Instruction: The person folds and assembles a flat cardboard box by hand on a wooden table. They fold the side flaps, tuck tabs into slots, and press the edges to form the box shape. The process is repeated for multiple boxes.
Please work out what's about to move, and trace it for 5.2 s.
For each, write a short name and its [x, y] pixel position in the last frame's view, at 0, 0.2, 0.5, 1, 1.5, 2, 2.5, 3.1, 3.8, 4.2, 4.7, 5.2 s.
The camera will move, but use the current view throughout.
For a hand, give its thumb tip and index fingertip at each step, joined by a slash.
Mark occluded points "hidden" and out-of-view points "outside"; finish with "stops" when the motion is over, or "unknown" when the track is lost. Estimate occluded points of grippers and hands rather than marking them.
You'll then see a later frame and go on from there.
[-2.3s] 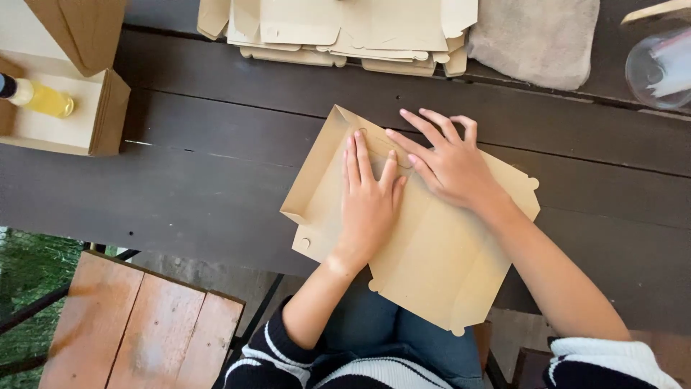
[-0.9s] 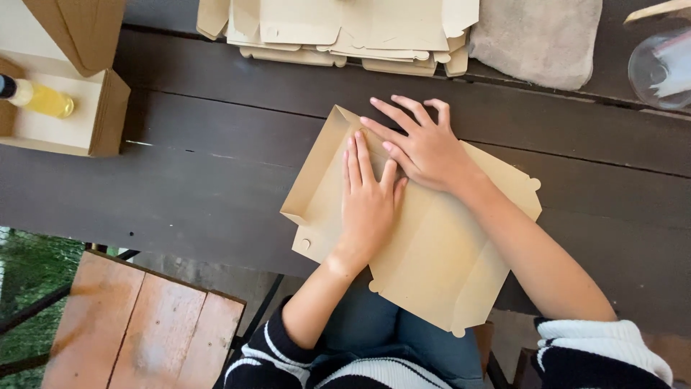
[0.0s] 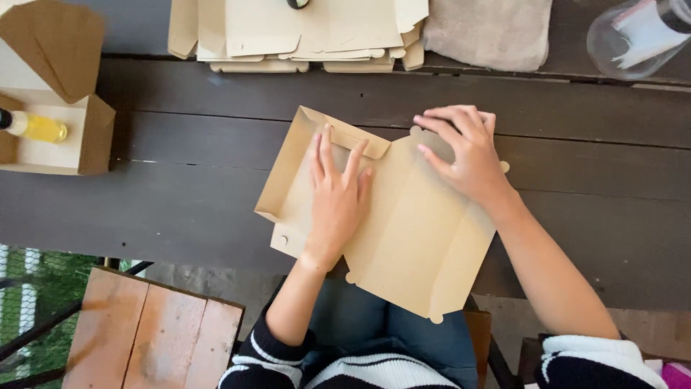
partly folded brown cardboard box blank: [380, 214] [380, 214] [375, 215] [353, 209] stops
left hand: [369, 171]/[365, 141] [369, 180]/[377, 140] [412, 210]/[403, 172] [391, 198]/[358, 159] [387, 197]/[367, 158] [386, 196]/[368, 159] [386, 196]/[368, 159] [387, 196]/[367, 157] [387, 197]/[371, 161] stops
right hand: [419, 146]/[417, 125] [415, 156]/[422, 125] [408, 157]/[415, 136] [384, 169]/[370, 157] [382, 176]/[370, 165] [385, 168]/[374, 156] [373, 162]/[357, 146] [391, 162]/[379, 157] [374, 169]/[359, 147] [377, 168]/[362, 151] [395, 168]/[390, 165] [388, 170]/[383, 159]

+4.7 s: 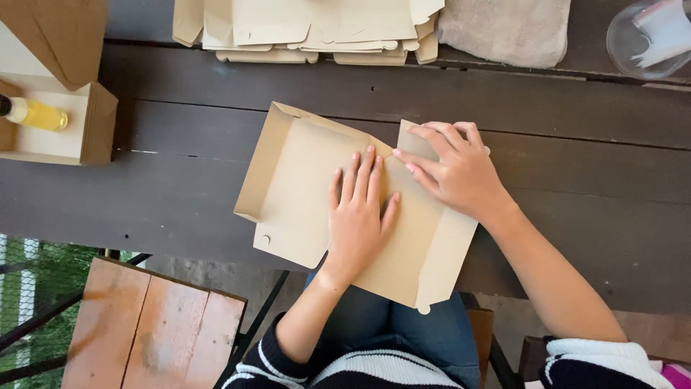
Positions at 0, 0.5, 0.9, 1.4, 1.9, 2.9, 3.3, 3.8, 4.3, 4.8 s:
partly folded brown cardboard box blank: [364, 206] [363, 206] [359, 204] [359, 204] [362, 208] [360, 209] [360, 209] [360, 208] [360, 208] [339, 205]
right hand: [407, 166]/[402, 162] [400, 168]/[395, 156] [389, 169]/[383, 150] [382, 163]/[367, 140] [405, 166]/[397, 157] [409, 160]/[400, 141] [395, 174]/[380, 150] [402, 163]/[391, 141] [427, 156]/[426, 113] [418, 164]/[423, 117]

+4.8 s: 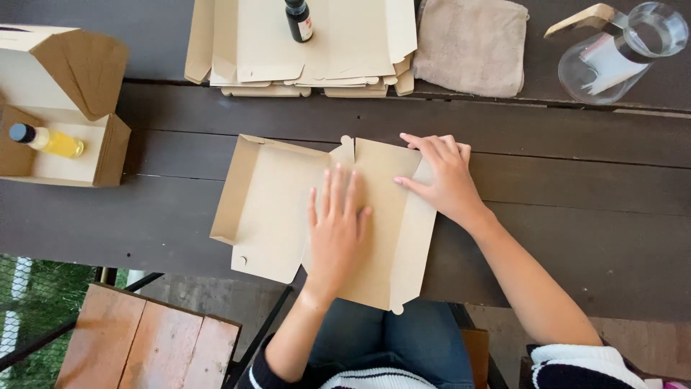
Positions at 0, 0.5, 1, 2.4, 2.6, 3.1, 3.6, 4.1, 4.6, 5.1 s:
left hand: [371, 210]/[358, 174] [392, 213]/[378, 176] [377, 212]/[355, 183] [392, 212]/[396, 188] [390, 211]/[395, 187] [389, 212]/[393, 189] [392, 211]/[396, 190] [396, 213]/[396, 188] [399, 214]/[406, 189] [399, 214]/[406, 189]
right hand: [401, 182]/[402, 140] [398, 171]/[392, 145] [383, 190]/[380, 191] [389, 173]/[391, 170] [378, 172]/[381, 169] [359, 168]/[361, 163] [361, 167]/[365, 161] [401, 175]/[403, 173] [414, 176]/[418, 170] [408, 180]/[414, 171]

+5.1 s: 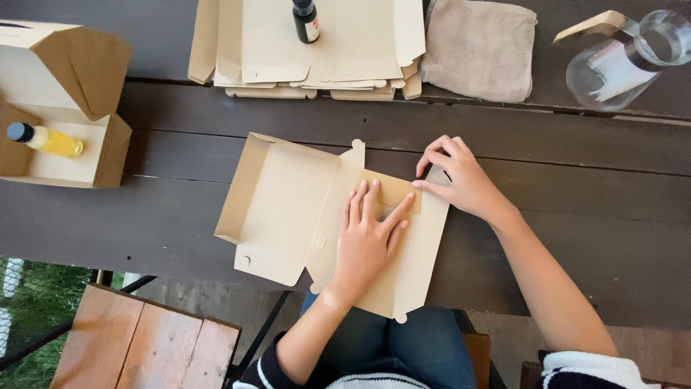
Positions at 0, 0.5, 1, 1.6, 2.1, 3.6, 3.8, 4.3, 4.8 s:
left hand: [407, 220]/[415, 195] [408, 220]/[413, 198] [408, 221]/[413, 196] [405, 221]/[411, 195] [406, 220]/[412, 194] [401, 217]/[406, 191] [400, 217]/[404, 195] [399, 218]/[405, 192] [441, 240]/[437, 209]
right hand: [416, 185]/[422, 176] [380, 177]/[388, 172] [376, 176]/[387, 167] [427, 187]/[437, 173] [425, 184]/[431, 172] [380, 173]/[396, 168] [367, 172]/[383, 166] [387, 162]/[395, 145] [435, 172]/[438, 138]

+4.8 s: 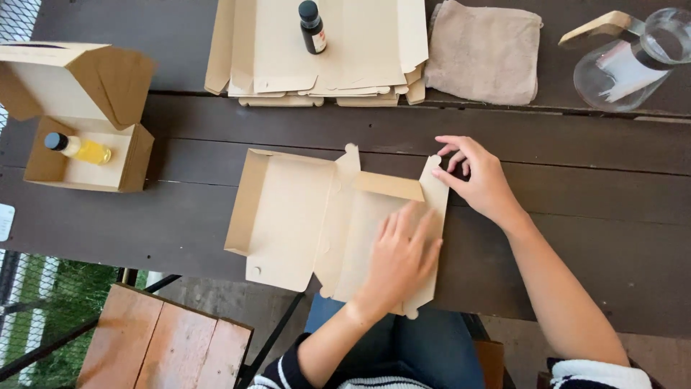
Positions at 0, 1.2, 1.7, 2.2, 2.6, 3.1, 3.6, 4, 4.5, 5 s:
partly folded brown cardboard box blank: [339, 227] [309, 210] stops
left hand: [442, 241]/[437, 211] [411, 226]/[400, 187] [410, 225]/[404, 191] stops
right hand: [436, 175]/[439, 141] [411, 208]/[410, 196] [416, 182]/[417, 178] [397, 181]/[401, 177] [407, 182]/[410, 178] [404, 182]/[407, 177] [403, 182]/[406, 176] [415, 181]/[417, 177] [397, 181]/[399, 175] [422, 182]/[423, 178]

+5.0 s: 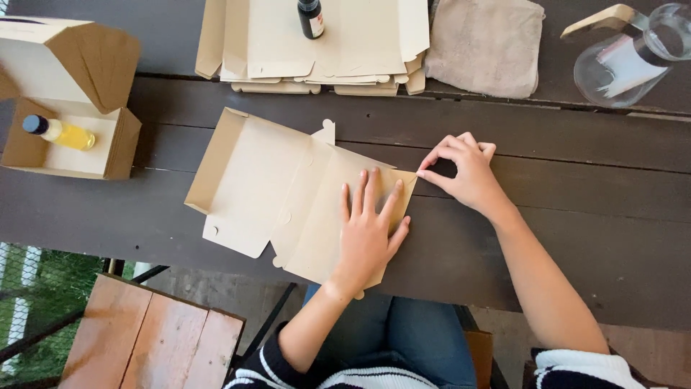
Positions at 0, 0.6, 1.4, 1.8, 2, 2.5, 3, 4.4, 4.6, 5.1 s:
partly folded brown cardboard box blank: [301, 201] [307, 203] [405, 189] [420, 216] [411, 221] [413, 215] stops
left hand: [408, 217]/[404, 184] [370, 173]/[374, 159] [318, 194]/[312, 181] [293, 226]/[266, 202] [339, 204]/[340, 180] [371, 193]/[355, 153] [364, 181]/[352, 150] [371, 185]/[350, 151] stops
right hand: [421, 174]/[422, 170] [414, 172]/[418, 172] [473, 166]/[475, 121] [455, 166]/[447, 130] [393, 167]/[386, 134] [367, 155]/[370, 117] [367, 155]/[354, 136] [353, 152]/[338, 123] [358, 153]/[343, 128] [367, 163]/[351, 144]

